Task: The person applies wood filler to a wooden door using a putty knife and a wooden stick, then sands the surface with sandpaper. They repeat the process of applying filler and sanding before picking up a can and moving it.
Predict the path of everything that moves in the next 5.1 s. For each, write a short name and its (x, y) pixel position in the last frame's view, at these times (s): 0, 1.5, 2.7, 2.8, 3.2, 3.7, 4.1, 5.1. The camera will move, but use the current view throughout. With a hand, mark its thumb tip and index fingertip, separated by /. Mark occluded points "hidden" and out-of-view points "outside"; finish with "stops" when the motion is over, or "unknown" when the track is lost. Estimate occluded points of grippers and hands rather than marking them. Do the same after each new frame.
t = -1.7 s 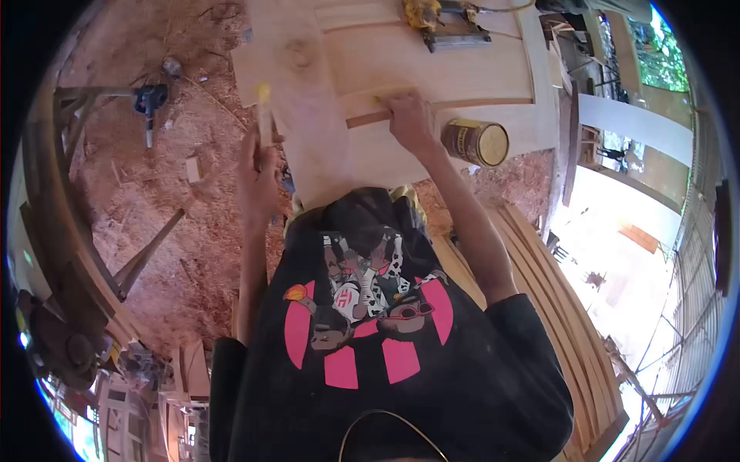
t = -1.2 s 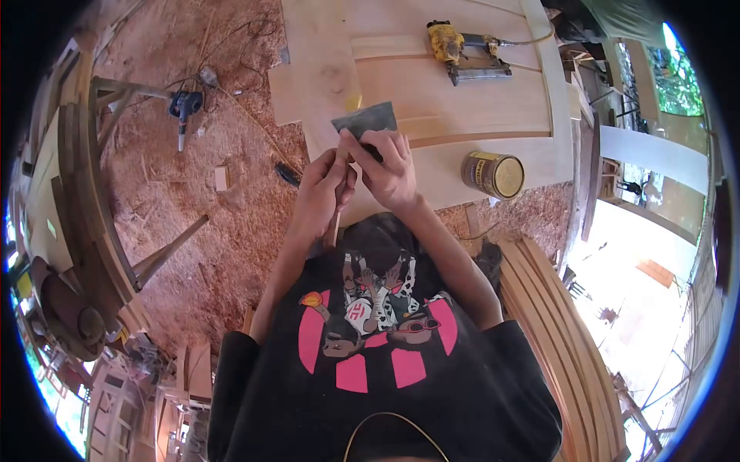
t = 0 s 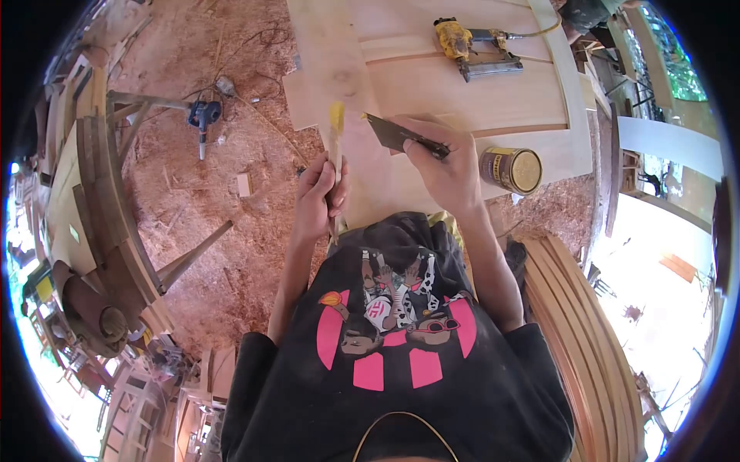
wooden stick with yellow filler on its tip: (335, 165) (348, 152) (297, 156) (298, 155) (299, 156) (301, 155) (301, 154) hidden
flat metal putty scraper: (402, 136) (421, 144) (403, 131) (404, 135) (405, 131) (404, 134) (404, 133) (416, 142)
left hand: (324, 160)/(345, 171) (341, 171)/(341, 136) (300, 175)/(287, 148) (300, 175)/(288, 148) (303, 174)/(290, 147) (304, 174)/(294, 147) (304, 172)/(293, 145) (301, 168)/(300, 151)
right hand: (412, 145)/(391, 121) (427, 155)/(412, 126) (405, 141)/(395, 135) (406, 145)/(396, 139) (408, 135)/(398, 129) (405, 143)/(395, 138) (404, 139)/(396, 136) (417, 149)/(407, 136)

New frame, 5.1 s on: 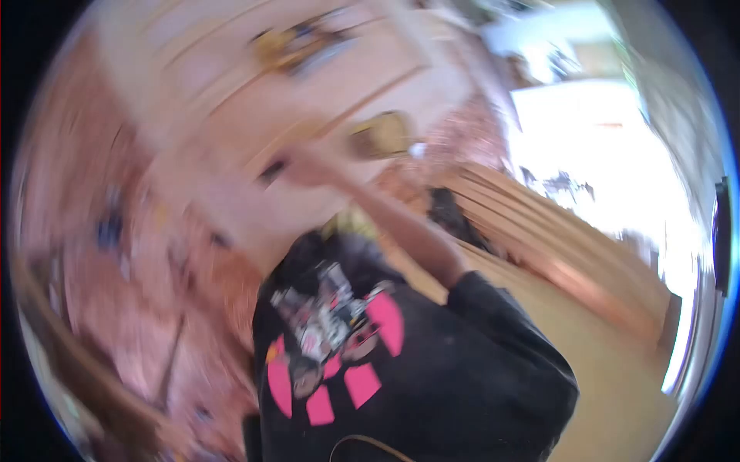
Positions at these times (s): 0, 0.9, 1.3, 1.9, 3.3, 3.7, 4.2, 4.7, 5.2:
flat metal putty scraper: (274, 171) (303, 193) (257, 190) (269, 189) (273, 159) (271, 162) (280, 168) (316, 142) (311, 145)
left hand: (193, 254)/(184, 240) (194, 107)/(182, 115) (194, 103)/(185, 112) (195, 103)/(184, 113) (193, 103)/(184, 110) (188, 105)/(181, 107) (186, 104)/(180, 107) (191, 103)/(181, 113) (192, 103)/(182, 111)
right hand: (277, 178)/(264, 170) (308, 195)/(299, 182) (259, 198)/(261, 181) (266, 192)/(263, 179) (268, 175)/(259, 170) (268, 181)/(260, 178) (279, 191)/(268, 187) (314, 140)/(309, 130) (308, 144)/(304, 134)

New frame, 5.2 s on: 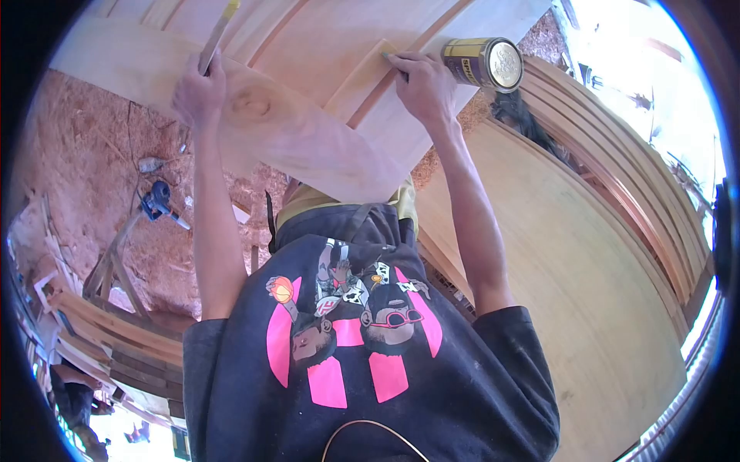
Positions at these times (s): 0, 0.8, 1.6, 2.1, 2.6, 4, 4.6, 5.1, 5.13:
wooden stick with yellow filler on its tip: (213, 44) (212, 45) (263, 88) (330, 141) (343, 96) (142, 46) (131, 61) (127, 69) (127, 69)
flat metal putty scraper: (402, 70) (407, 77) (391, 90) (405, 72) (428, 102) (387, 85) (231, 55) stops
left hand: (219, 50)/(208, 62) (220, 49)/(207, 63) (259, 80)/(277, 85) (343, 107)/(357, 120) (354, 113)/(344, 101) (152, 49)/(147, 55) (134, 58)/(131, 60) (126, 69)/(124, 67) (126, 69)/(124, 67)
right hand: (399, 69)/(391, 56) (407, 83)/(398, 67) (381, 85)/(375, 52) (373, 119)/(373, 86) (431, 134)/(428, 96) (400, 92)/(379, 63) (244, 54)/(227, 50) (243, 52)/(231, 54) (245, 52)/(232, 54)

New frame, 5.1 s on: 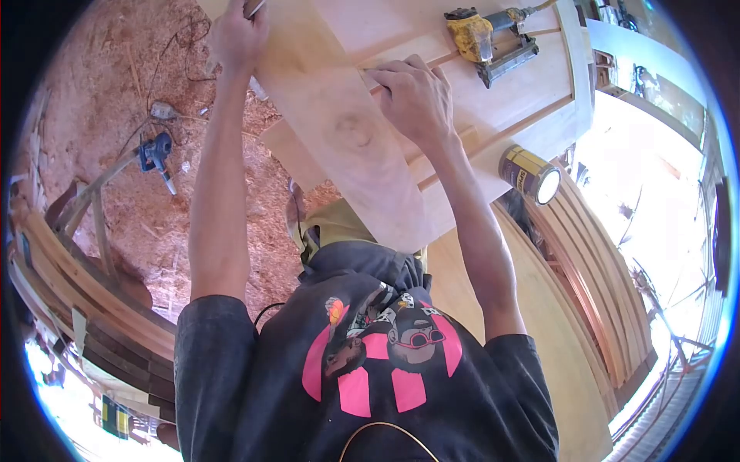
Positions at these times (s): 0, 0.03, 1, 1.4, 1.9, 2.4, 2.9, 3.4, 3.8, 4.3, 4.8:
wooden stick with yellow filler on its tip: (254, 7) (254, 7) (253, 6) (256, 0) outside outside stops
flat metal putty scraper: (376, 82) (378, 84) (422, 70) (429, 69) (457, 88) (468, 74) (456, 69) (466, 67) (471, 73) (456, 47) (454, 51)
left hand: (252, 6)/(253, 3) (251, 6)/(252, 3) (250, 6)/(249, 4) outside (254, 1)/(237, 2) (254, 3)/(249, 4) stops
right hand: (391, 87)/(374, 77) (393, 87)/(376, 78) (425, 80)/(413, 68) (433, 81)/(422, 63) (469, 70)/(463, 58) (471, 65)/(466, 55) (452, 76)/(444, 63) (470, 69)/(458, 55) (474, 59)/(471, 51) (457, 53)/(451, 40) (455, 57)/(448, 43)

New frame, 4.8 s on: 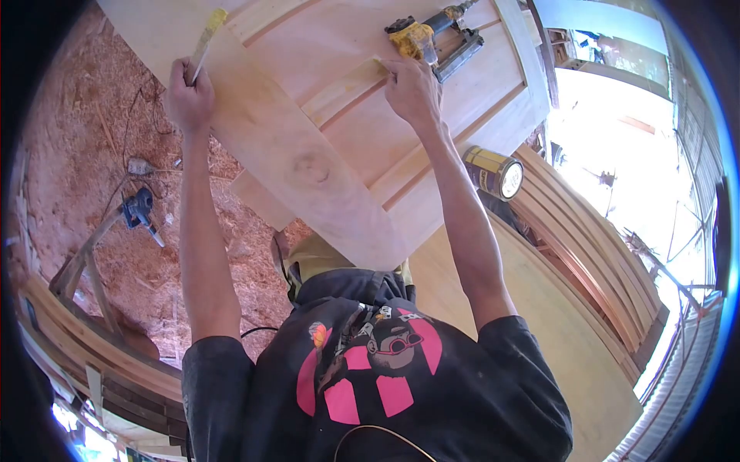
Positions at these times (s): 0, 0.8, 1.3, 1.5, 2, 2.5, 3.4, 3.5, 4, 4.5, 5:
wooden stick with yellow filler on its tip: (200, 53) (197, 53) (205, 50) (234, 60) (435, 273) (437, 285) (324, 210) (280, 123) (188, 3) stops
flat metal putty scraper: (391, 72) (385, 71) (378, 181) (423, 242) (441, 307) (455, 319) (419, 288) (406, 292) (326, 141) (326, 132) (309, 132)
left hand: (200, 64)/(195, 65) (197, 64)/(192, 63) (209, 61)/(200, 58) (233, 66)/(227, 68) (430, 278)/(454, 255) (423, 287)/(457, 278) (310, 219)/(370, 235) (278, 147)/(333, 151) outside outside (203, 0)/outside
right hand: (392, 78)/(384, 65) (389, 74)/(382, 65) (385, 176)/(371, 155) (434, 242)/(425, 219) (458, 306)/(450, 286) (468, 311)/(459, 301) (428, 295)/(416, 276) (417, 294)/(401, 277) (322, 148)/(326, 128) (325, 142)/(324, 121) (308, 141)/(305, 123)

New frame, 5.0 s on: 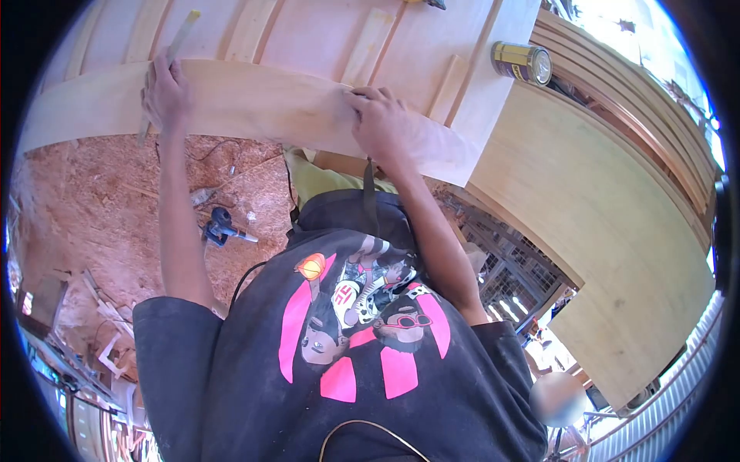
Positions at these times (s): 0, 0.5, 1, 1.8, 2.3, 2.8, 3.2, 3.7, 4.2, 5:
wooden stick with yellow filler on its tip: (165, 72) (167, 68) (166, 67) (165, 72) (166, 69) (165, 72) (163, 72) (162, 71) (162, 71) (426, 149)
flat metal putty scraper: (356, 102) (377, 95) (372, 82) (385, 92) (361, 78) (366, 68) (367, 60) (364, 61) (388, 67) (518, 200)
left hand: (176, 59)/(167, 50) (176, 59)/(168, 50) (176, 59)/(167, 51) (175, 59)/(165, 49) (176, 60)/(167, 50) (175, 59)/(165, 49) (175, 59)/(167, 49) (176, 59)/(164, 51) (176, 58)/(166, 50) (457, 142)/(453, 130)
right hand: (361, 109)/(349, 96) (381, 100)/(369, 87) (383, 91)/(366, 79) (387, 98)/(374, 86) (377, 84)/(360, 80) (375, 90)/(361, 89) (370, 79)/(363, 81) (365, 85)/(366, 88) (386, 93)/(387, 96) (510, 201)/(525, 195)

